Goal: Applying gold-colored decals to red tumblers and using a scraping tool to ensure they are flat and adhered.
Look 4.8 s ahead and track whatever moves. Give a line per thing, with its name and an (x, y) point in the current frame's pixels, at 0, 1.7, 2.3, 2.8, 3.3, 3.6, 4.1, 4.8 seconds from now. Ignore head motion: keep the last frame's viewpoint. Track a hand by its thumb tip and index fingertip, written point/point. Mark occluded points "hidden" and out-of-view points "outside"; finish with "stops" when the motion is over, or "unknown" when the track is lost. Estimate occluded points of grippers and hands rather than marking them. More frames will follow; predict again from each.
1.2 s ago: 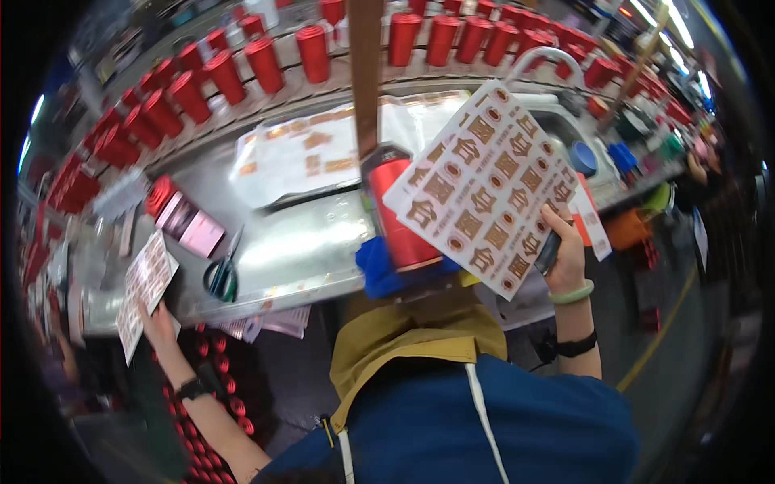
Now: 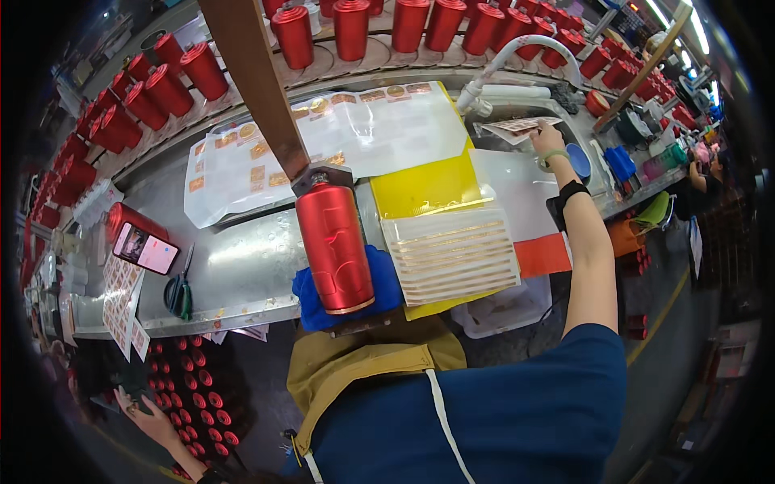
gold decal strip with round emblem: (396, 92) (396, 92) (396, 92) (397, 99) (395, 110) stops
large sheet of gold decals: (518, 128) (507, 140) (507, 140) (507, 140) (507, 140) (505, 140) (529, 151) (525, 143)
left hand: (137, 397)/(118, 386) (345, 241)/(322, 212) (349, 257)/(314, 211) (353, 262)/(311, 211) (350, 262)/(306, 211) (346, 262)/(304, 213) unknown
right hand: (533, 133)/(537, 130) (476, 225)/(473, 209) (403, 124)/(396, 118) (393, 122)/(372, 110) (451, 117)/(435, 112) (510, 139)/(507, 141) (517, 151)/(514, 150) (430, 110)/(415, 99)

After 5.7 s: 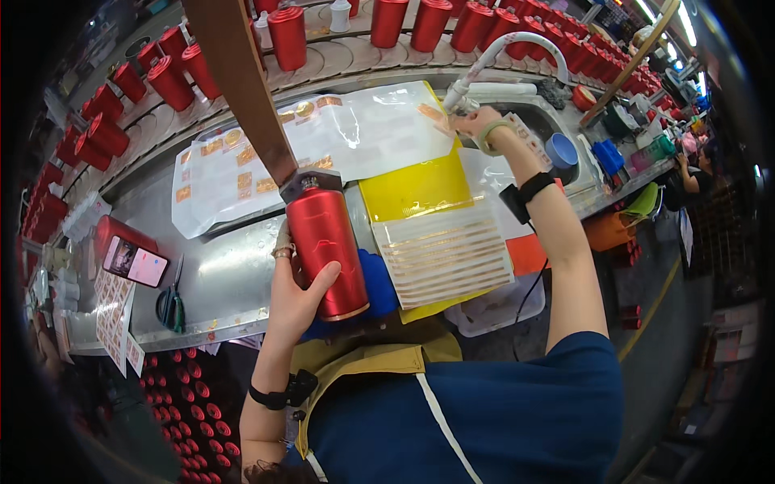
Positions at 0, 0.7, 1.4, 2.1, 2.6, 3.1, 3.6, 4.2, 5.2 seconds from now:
gold decal strip with round emblem: (442, 122) (344, 235) (342, 290) (347, 283) stops
dark flat scraper: hidden hidden (416, 258) (405, 264) stops
left hand: (335, 266)/(294, 218) (265, 218)/(318, 180) (293, 301)/(295, 272) (309, 290)/(301, 260) (310, 288)/(302, 262) stops
right hand: (449, 124)/(465, 130) (330, 216)/(339, 216) (375, 277)/(385, 278) (370, 275)/(373, 272) stops

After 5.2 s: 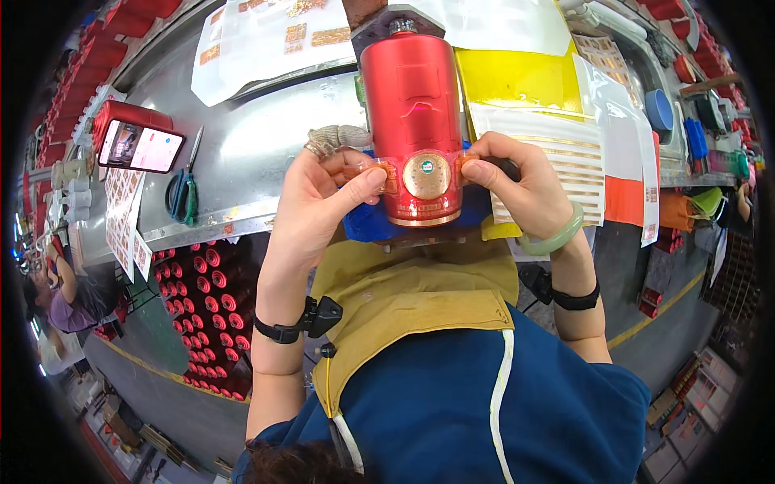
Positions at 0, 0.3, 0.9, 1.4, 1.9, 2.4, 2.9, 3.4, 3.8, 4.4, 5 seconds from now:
gold decal strip with round emblem: (427, 174) (427, 174) (423, 172) (447, 169) (473, 156) (420, 174) (427, 173) stops
dark flat scraper: (505, 169) (504, 169) (500, 166) (508, 185) (503, 202) (506, 185) (417, 154) (479, 96) (489, 139) (494, 142) (514, 137)
left hand: (378, 172)/(364, 142) (377, 172)/(366, 137) (376, 174)/(363, 136) (374, 169)/(345, 128) (452, 242)/(416, 169) (439, 213)/(358, 114) (440, 208)/(364, 119) (439, 214)/(353, 109) (433, 152)/(370, 91) (442, 161)/(369, 89) (427, 196)/(386, 123)
right hand: (462, 168)/(460, 168) (462, 168)/(459, 169) (460, 169)/(460, 166) (449, 229)/(489, 125) (432, 221)/(478, 120) (458, 226)/(488, 127) (458, 159)/(408, 124) (503, 94)/(471, 60) (496, 131)/(481, 96) (437, 151)/(465, 106) (470, 137)/(483, 97)

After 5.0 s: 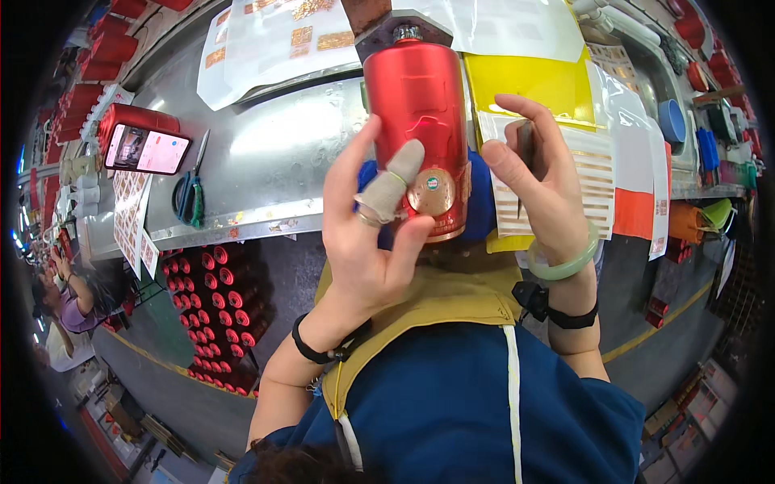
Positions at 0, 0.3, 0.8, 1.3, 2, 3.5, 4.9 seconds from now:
dark flat scraper: (522, 151) (525, 155) (522, 166) (506, 184) (529, 200) (527, 181) hidden
left hand: (430, 211)/(390, 136) (463, 249)/(443, 170) (393, 162)/(370, 103) (393, 163)/(374, 106) (374, 155)/(371, 105) (437, 189)/(376, 107) (438, 205)/(358, 117)
right hand: (476, 152)/(491, 107) (485, 141)/(493, 110) (492, 149)/(493, 123) (477, 176)/(468, 146) (489, 200)/(483, 206) (487, 172)/(497, 185) (482, 147)/(446, 124)

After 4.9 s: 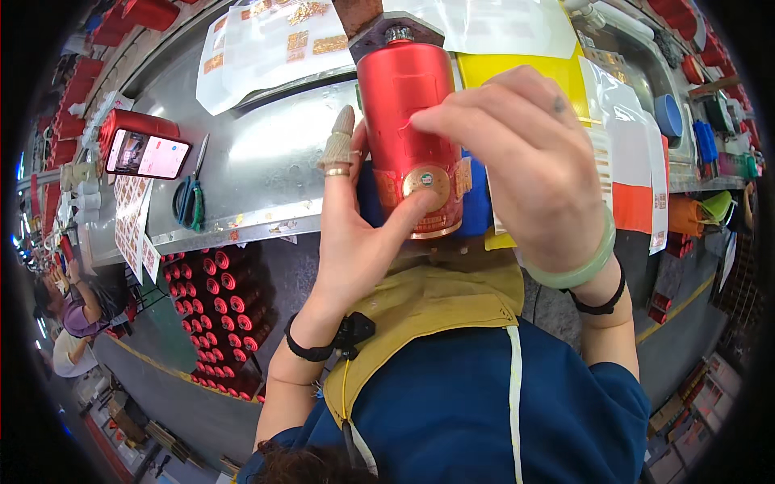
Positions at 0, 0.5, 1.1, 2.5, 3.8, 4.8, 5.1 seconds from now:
gold decal strip with round emblem: (426, 189) (425, 189) (395, 190) (391, 189) stops
dark flat scraper: hidden (536, 159) (520, 184) (488, 199) (506, 195) stops
left hand: (433, 202)/(352, 118) (431, 216)/(428, 163) (407, 220)/(363, 139) (425, 190)/(380, 118) unknown
right hand: (473, 142)/(437, 120) (520, 137)/(514, 106) (463, 188)/(476, 150) (487, 184)/(492, 164) (469, 183)/(498, 172) (465, 197)/(491, 176) (466, 191)/(494, 174)

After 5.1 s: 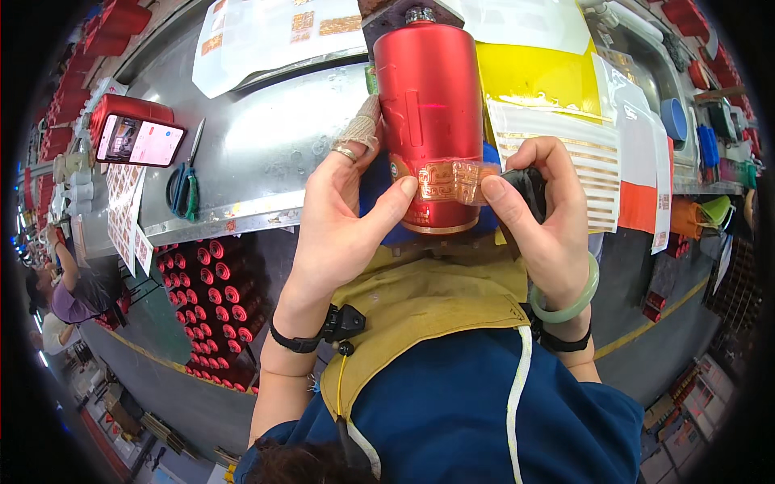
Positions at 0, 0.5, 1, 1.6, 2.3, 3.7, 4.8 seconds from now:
gold decal strip with round emblem: (402, 173) (401, 174) (398, 173) (397, 182) (392, 183) (404, 178) (471, 173)
dark flat scraper: (523, 194) (519, 189) (512, 188) (513, 174) (493, 183) (521, 189) (498, 194)
left hand: (411, 184)/(381, 106) (426, 179)/(385, 104) (423, 181)/(379, 105) (453, 185)/(386, 98) (440, 215)/(356, 112) (446, 225)/(386, 114) (411, 195)/(362, 113)
right hand: (484, 184)/(512, 167) (481, 178)/(509, 165) (478, 177)/(504, 164) (518, 160)/(523, 143) (499, 168)/(504, 144) (453, 263)/(494, 117) (450, 213)/(480, 112)

